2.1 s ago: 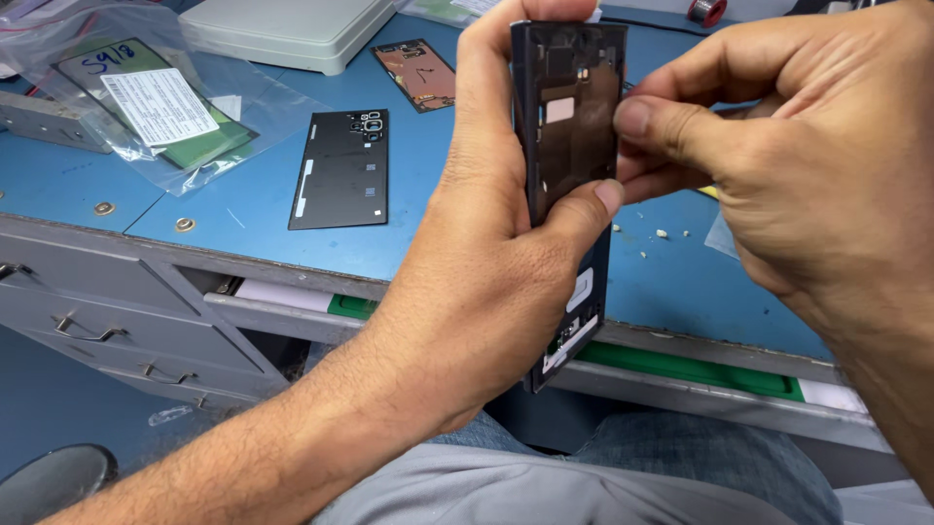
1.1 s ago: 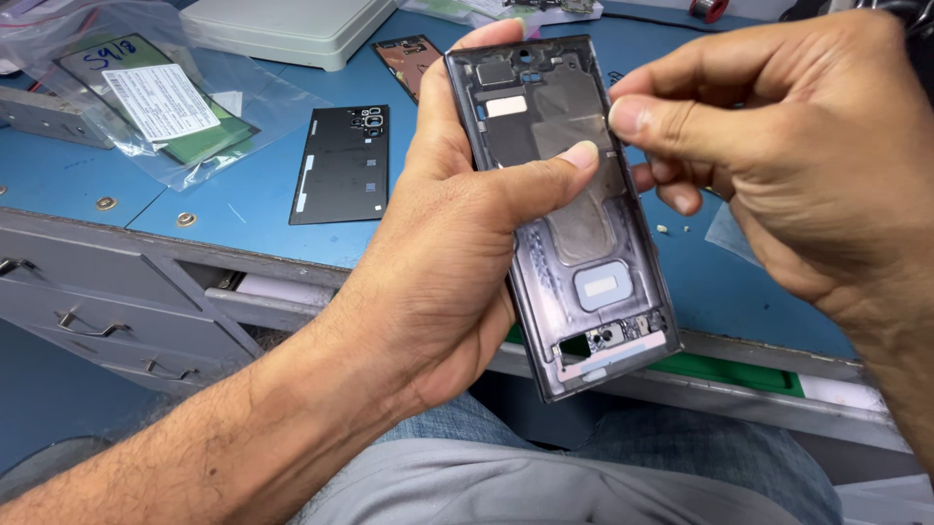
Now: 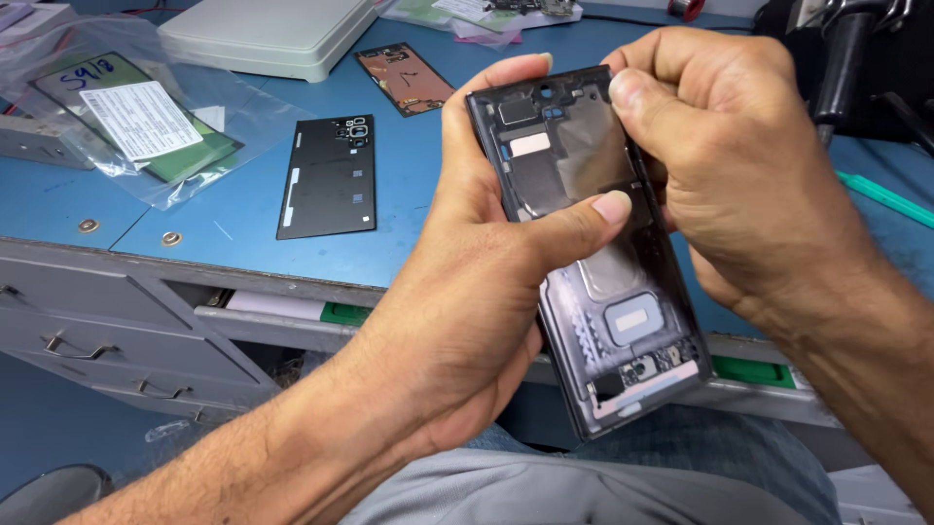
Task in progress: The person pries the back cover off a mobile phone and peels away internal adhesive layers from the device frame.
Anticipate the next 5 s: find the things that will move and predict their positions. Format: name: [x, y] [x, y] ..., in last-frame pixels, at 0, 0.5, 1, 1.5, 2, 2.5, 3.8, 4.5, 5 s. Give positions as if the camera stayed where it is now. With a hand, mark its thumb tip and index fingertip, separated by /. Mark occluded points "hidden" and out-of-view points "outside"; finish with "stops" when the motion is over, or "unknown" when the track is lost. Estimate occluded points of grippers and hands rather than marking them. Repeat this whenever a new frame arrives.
black smartphone frame with battery: [587, 248] [586, 248] [581, 247] [609, 262] [557, 243] [498, 265] [495, 256] [462, 238] [458, 180]
left hand: [612, 210]/[546, 69] [616, 202]/[549, 57] [607, 198]/[541, 59] [627, 209]/[569, 73] [551, 172]/[524, 72] [489, 211]/[463, 120] [417, 118]/[512, 160] [424, 154]/[466, 149] [423, 110]/[523, 120]
right hand: [622, 77]/[588, 97] [622, 90]/[585, 80] [638, 98]/[592, 78] [667, 35]/[624, 84] [548, 33]/[566, 47] [448, 34]/[441, 41] [606, 227]/[545, 287] [580, 373]/[533, 211] [602, 286]/[558, 186]

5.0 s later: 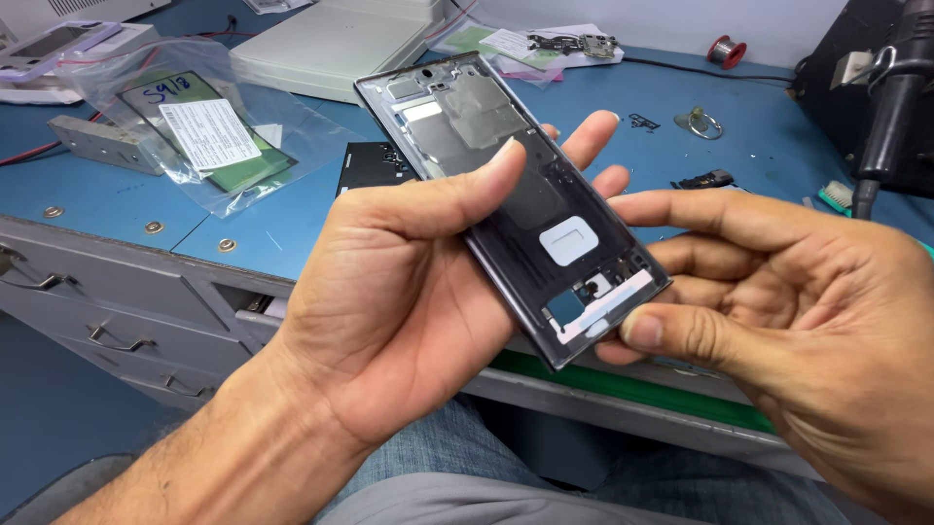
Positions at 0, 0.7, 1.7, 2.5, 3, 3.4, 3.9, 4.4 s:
black smartphone frame with battery: [511, 207] [505, 210] [525, 217] [545, 249] [552, 251] [568, 252] [582, 273] [587, 260]
left hand: [489, 144]/[574, 154] [511, 151]/[540, 176] [530, 160]/[571, 208] [537, 161]/[573, 214] [548, 171]/[575, 222] [560, 187]/[600, 231] [550, 181]/[665, 242] [521, 154]/[669, 212]
right hand: [644, 316]/[604, 218] [573, 377]/[582, 330] [587, 384]/[590, 368] [556, 398]/[546, 366] [557, 412]/[553, 383] [566, 418]/[563, 405] [590, 280]/[561, 211] [576, 289]/[551, 210]

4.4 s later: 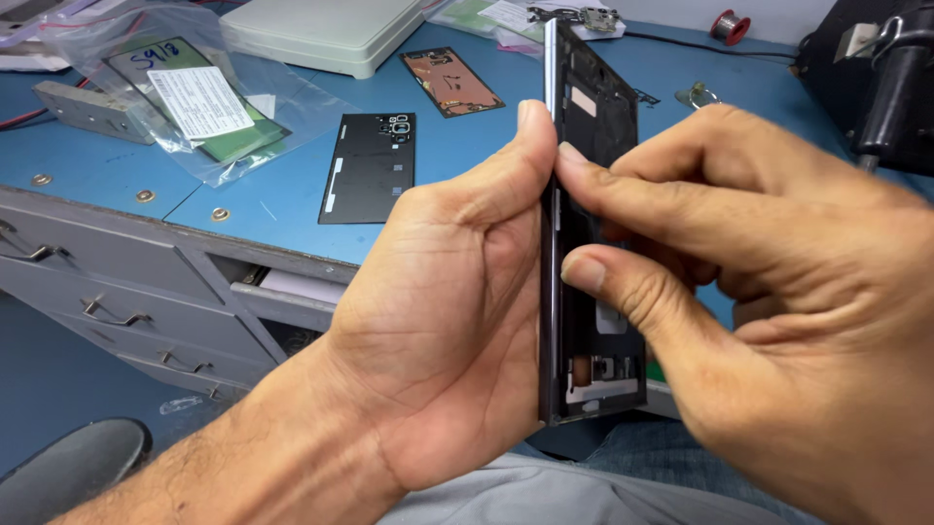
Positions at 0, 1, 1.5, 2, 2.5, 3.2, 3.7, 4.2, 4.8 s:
black smartphone frame with battery: [594, 226] [610, 268] [576, 218] [524, 194] [510, 197] [556, 198] [553, 199] [552, 204] [548, 218]
left hand: [526, 109]/[683, 175] [540, 148]/[699, 209] [506, 107]/[630, 180] [435, 91]/[574, 125] [412, 123]/[555, 131] [512, 179]/[539, 196] [512, 192]/[537, 202] [511, 195]/[537, 202] [493, 198]/[513, 211]
right hand: [581, 256]/[558, 168] [575, 310]/[575, 252] [559, 414]/[553, 306] [533, 442]/[540, 390] [644, 249]/[548, 284] [638, 248]/[564, 281] [639, 261]/[565, 285] [637, 262]/[564, 286] [669, 219]/[571, 278]

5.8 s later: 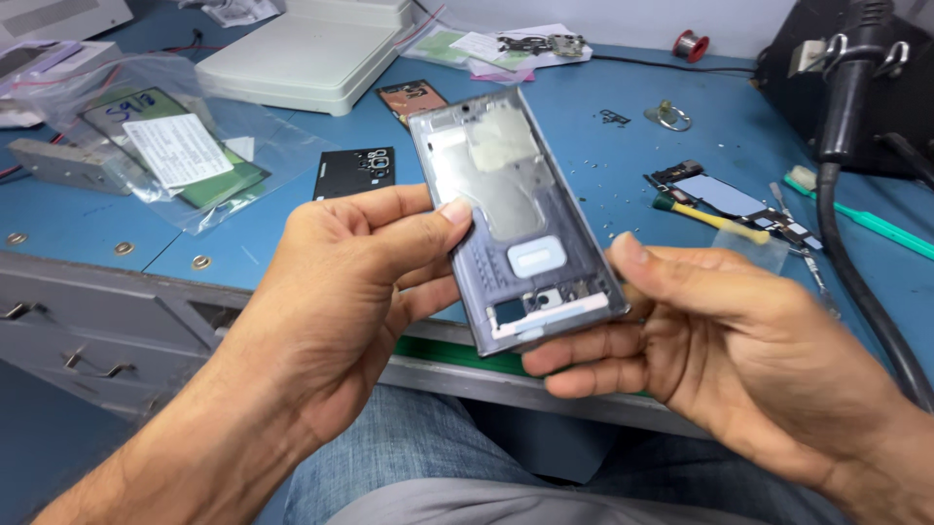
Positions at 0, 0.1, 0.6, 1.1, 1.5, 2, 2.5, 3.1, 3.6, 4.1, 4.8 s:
black smartphone frame with battery: [517, 216] [502, 213] [431, 234] [438, 253] [479, 250] [491, 241] [513, 220] [539, 225] [557, 263] [569, 262] [568, 250]
left hand: [461, 211]/[488, 209] [464, 206]/[489, 201] [405, 133]/[487, 157] [426, 178]/[510, 185] [481, 239]/[510, 228] [480, 242]/[506, 237] [521, 223]/[548, 213] [517, 243]/[526, 252] [531, 280]/[542, 273] [561, 279]/[571, 269] [561, 271]/[571, 261]
right hand: [637, 237]/[550, 289] [620, 270]/[538, 275] [612, 292]/[603, 226] [602, 286]/[549, 326] [594, 309]/[561, 315] [587, 306]/[573, 283] [535, 355]/[575, 213] [607, 266]/[529, 278] [613, 240]/[579, 282] [619, 221]/[584, 256] [650, 222]/[591, 253]

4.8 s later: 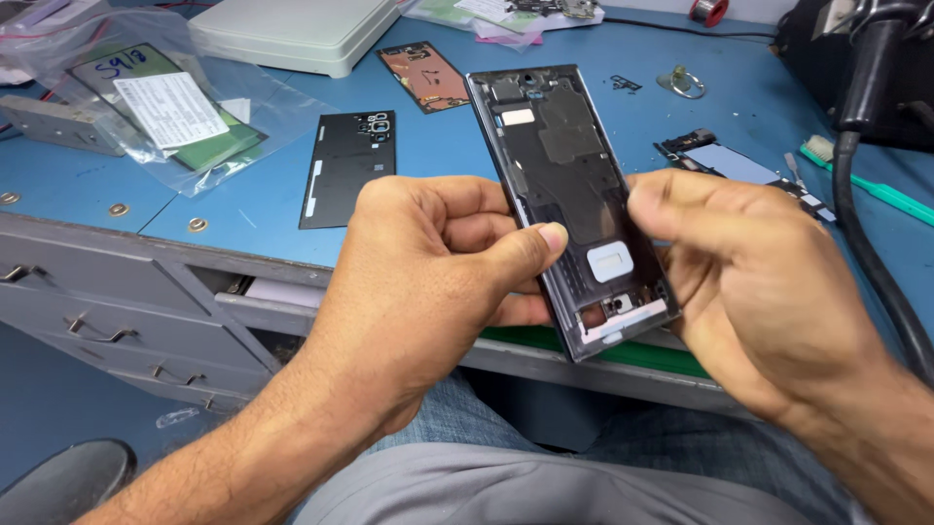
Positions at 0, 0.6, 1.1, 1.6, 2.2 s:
black smartphone frame with battery: [572, 209] [559, 205] [569, 205] [578, 218] [579, 227]
left hand: [565, 228]/[575, 220] [547, 225]/[559, 215] [555, 244]/[568, 224] [560, 256]/[571, 235] [556, 259]/[571, 241]
right hand: [658, 180]/[595, 214] [656, 199]/[592, 206] [649, 206]/[616, 208] [649, 181]/[619, 216] [649, 184]/[621, 224]

